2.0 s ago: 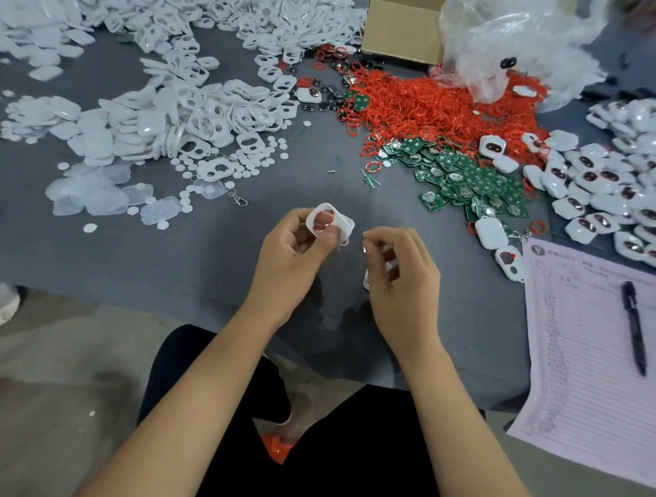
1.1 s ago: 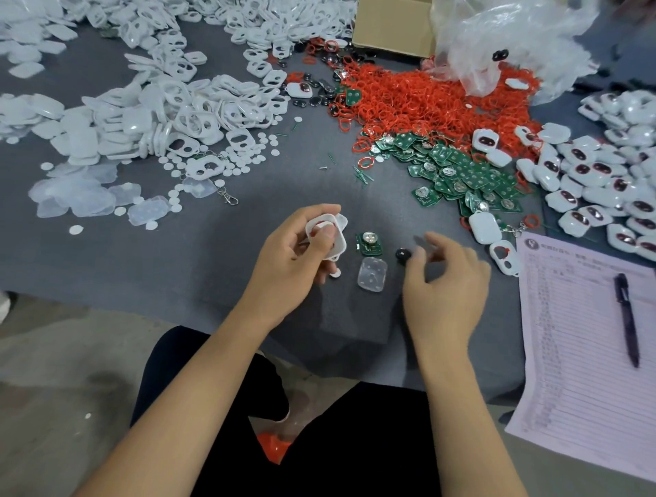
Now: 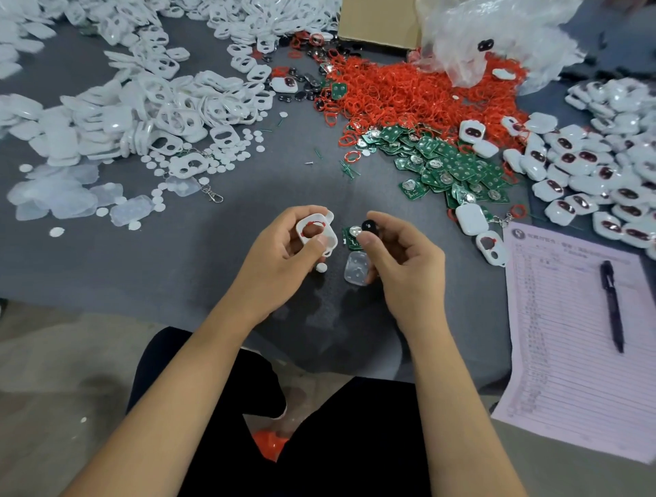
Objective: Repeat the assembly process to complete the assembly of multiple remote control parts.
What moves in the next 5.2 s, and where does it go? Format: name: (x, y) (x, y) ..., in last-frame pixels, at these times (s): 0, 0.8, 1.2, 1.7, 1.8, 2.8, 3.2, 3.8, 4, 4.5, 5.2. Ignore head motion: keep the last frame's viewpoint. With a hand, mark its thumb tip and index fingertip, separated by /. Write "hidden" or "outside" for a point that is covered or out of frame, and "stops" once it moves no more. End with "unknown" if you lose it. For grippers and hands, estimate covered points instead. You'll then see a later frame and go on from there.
white front shell with oval opening: (317, 234) (324, 240) (328, 241) (329, 240) (332, 242) (340, 242) (339, 243) (337, 243) (334, 244) (338, 248) (332, 246)
black oval lens: (370, 226) (363, 228) (364, 227) (354, 228) (348, 231) (339, 235) (341, 236) (334, 237) (331, 238) (338, 241) (331, 239)
left hand: (325, 235)/(330, 214) (328, 241)/(331, 213) (331, 241)/(331, 222) (330, 241)/(335, 225) (331, 243)/(339, 227) (331, 243)/(346, 236) (331, 240)/(343, 247) (324, 240)/(341, 239) (322, 242)/(338, 242) (328, 242)/(345, 237) (322, 237)/(338, 235)
right hand: (362, 234)/(369, 217) (355, 242)/(364, 218) (365, 235)/(364, 223) (361, 237)/(362, 216) (356, 241)/(356, 223) (354, 244)/(351, 243) (355, 244)/(352, 245) (346, 244)/(343, 240) (345, 245)/(342, 239) (355, 236)/(352, 227) (351, 239)/(349, 235)

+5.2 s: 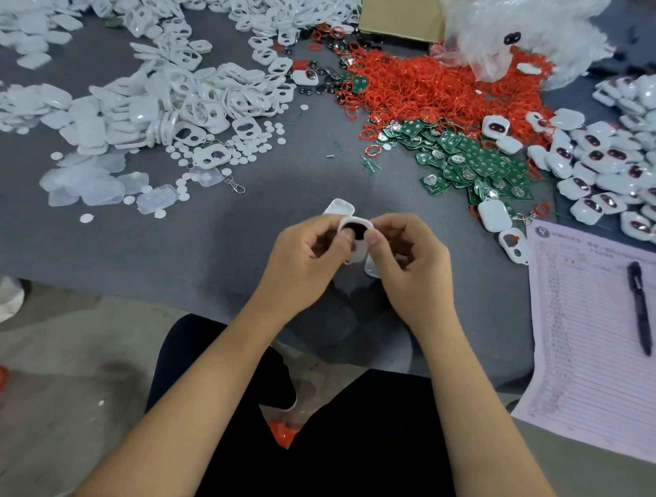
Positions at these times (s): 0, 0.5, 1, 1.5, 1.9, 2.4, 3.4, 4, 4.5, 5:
white front shell with oval opening: (355, 238) (321, 216) (339, 220) (353, 230) (354, 230) (359, 235) (359, 237) (335, 227) (332, 220) (336, 220)
black oval lens: (355, 231) (320, 208) (333, 212) (344, 227) (345, 227) (351, 233) (350, 237) (326, 226) (322, 219) (327, 222)
small white round button: hidden (341, 260) (367, 237) (368, 234) (364, 236) hidden hidden hidden hidden hidden
left hand: (345, 229)/(361, 227) (321, 209)/(330, 206) (336, 215)/(337, 210) (349, 233)/(361, 220) (348, 233)/(360, 216) (349, 241)/(363, 221) (361, 242)/(371, 227) (343, 229)/(350, 221) (337, 217)/(345, 212) (314, 217)/(337, 215)
right hand: (374, 231)/(373, 228) (347, 259)/(349, 250) (372, 239)/(373, 236) (375, 236)/(376, 234) (371, 238)/(370, 237) (372, 241)/(368, 239) (373, 240)/(382, 236) (418, 230)/(409, 229) (410, 232)/(401, 236) (400, 255)/(398, 259)

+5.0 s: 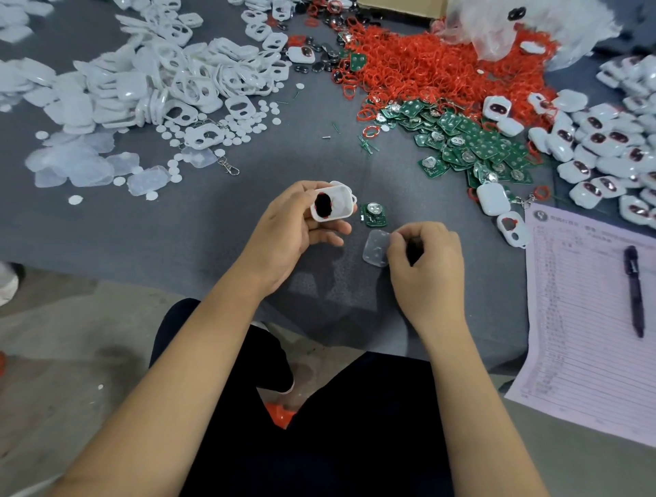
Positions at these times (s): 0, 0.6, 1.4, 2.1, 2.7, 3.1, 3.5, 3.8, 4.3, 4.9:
white front shell with oval opening: (332, 203) (334, 202) (335, 203) (341, 205) (349, 204) (349, 206) (348, 206) (348, 206) (343, 204) (337, 204)
black oval lens: (323, 205) (325, 204) (325, 204) (333, 205) (340, 204) (342, 204) (342, 204) (341, 202) (334, 203) (330, 202)
translucent plastic insert: (378, 248) (420, 226) (388, 203) (391, 200) (373, 193) (349, 198) (347, 198) (349, 198) (343, 199) (336, 200)
left hand: (310, 199)/(334, 197) (313, 202)/(338, 193) (322, 205)/(342, 191) (328, 211)/(351, 189) (332, 206)/(362, 187) (337, 203)/(363, 189) (336, 203)/(363, 189) (338, 202)/(361, 193) (335, 209)/(352, 195) (334, 210)/(344, 197)
right hand: (398, 238)/(395, 242) (438, 217)/(440, 208) (392, 201)/(386, 199) (393, 200)/(384, 202) (373, 192)/(376, 187) (359, 194)/(353, 187) (354, 195)/(351, 189) (349, 194)/(359, 187) (355, 200)/(355, 184) (360, 198)/(355, 189)

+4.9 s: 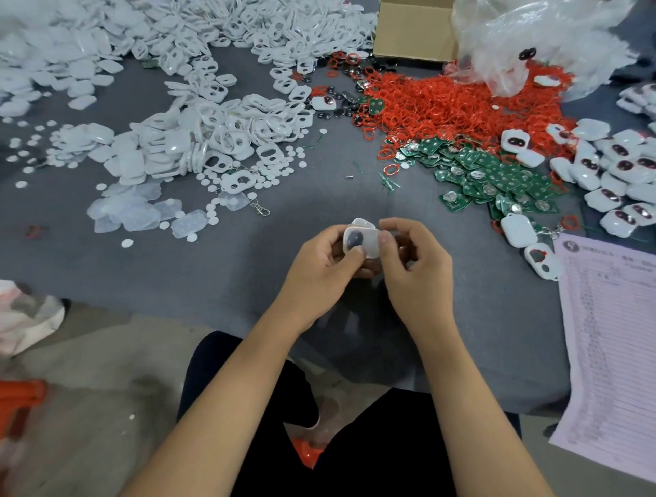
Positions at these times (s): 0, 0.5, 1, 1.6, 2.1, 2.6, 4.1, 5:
white front shell with oval opening: (363, 242) (346, 243) (347, 240) (349, 241) (361, 246) stops
black oval lens: (356, 240) (336, 244) (338, 242) (346, 246) (353, 249) (358, 246) hidden hidden
translucent plastic insert: (363, 242) (345, 243) (347, 240) (349, 241) (357, 248) (363, 245) hidden hidden
green circuit board with coin cell: (403, 255) (403, 255) (394, 250) (412, 233) (369, 246) (386, 230) (369, 240) (362, 240)
left hand: (360, 247)/(369, 235) (356, 237)/(357, 235) (327, 212)/(359, 229) (345, 241)/(365, 236) (337, 222)/(375, 237) (351, 240)/(383, 227) (348, 240)/(378, 229) (357, 244)/(376, 230)
right hand: (384, 235)/(380, 227) (426, 230)/(418, 221) (382, 248)/(397, 240) (415, 233)/(418, 218) (375, 237)/(381, 230) (393, 235)/(397, 220) (379, 239)/(379, 225) (372, 240)/(382, 224)

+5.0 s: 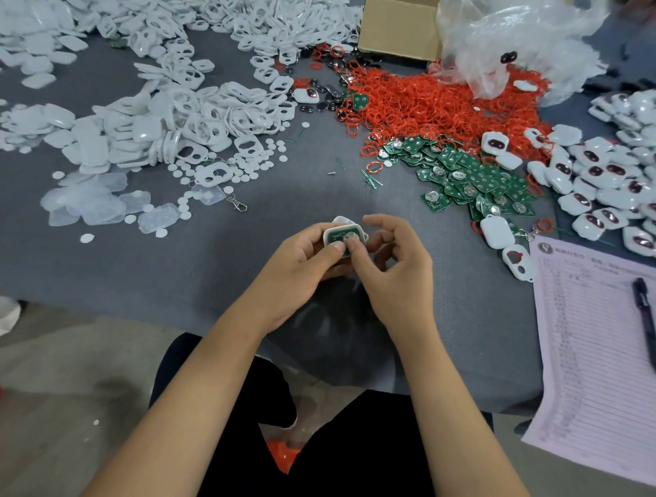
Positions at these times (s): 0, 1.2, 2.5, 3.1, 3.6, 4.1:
white front shell with oval opening: (343, 241) (338, 245) (324, 234) (327, 235) (332, 238) (334, 239)
green circuit board with coin cell: (343, 240) (334, 245) (320, 234) (323, 236) (331, 239) (332, 240)
white back cover: (344, 222) (344, 222) (368, 231) (398, 225) (407, 234) (406, 227)
left hand: (338, 243)/(358, 229) (341, 245)/(347, 245) (325, 235)/(332, 230) (331, 236)/(338, 230) (325, 226)/(345, 232) (322, 248)/(344, 230)
right hand: (354, 240)/(363, 223) (407, 230)/(393, 224) (355, 245)/(390, 211) (395, 233)/(400, 221) (409, 224)/(404, 229) (393, 247)/(415, 205)

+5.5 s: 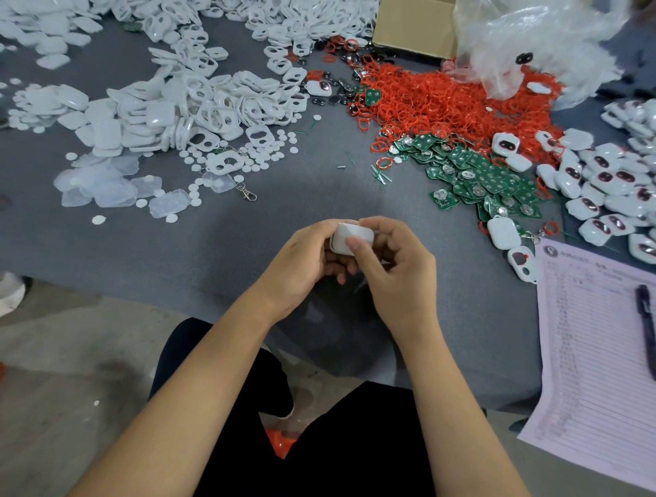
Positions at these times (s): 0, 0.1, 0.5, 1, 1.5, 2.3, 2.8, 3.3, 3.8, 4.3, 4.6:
white front shell with oval opening: (351, 243) (349, 244) (353, 245) (352, 243) (350, 243) (361, 236) (371, 237) (369, 231) (358, 231) (365, 233) (358, 245)
white back cover: (353, 238) (352, 239) (354, 241) (352, 238) (350, 239) (361, 232) (370, 234) (367, 228) hidden hidden hidden
left hand: (333, 225)/(367, 234) (333, 226)/(366, 235) (338, 231)/(368, 238) (337, 224)/(367, 227) (339, 223)/(357, 226) (346, 216)/(352, 250) (362, 223)/(355, 267) (357, 222)/(355, 261) (348, 225)/(358, 230) (345, 225)/(352, 220) (343, 224)/(359, 222)
right hand: (353, 236)/(359, 225) (352, 237)/(358, 226) (353, 238)/(356, 230) (352, 233)/(367, 222) (365, 229)/(359, 236) (375, 234)/(366, 222) (380, 233)/(371, 222) (376, 238)/(373, 216) (381, 233)/(377, 214) (376, 242)/(375, 232) (365, 241)/(357, 242)

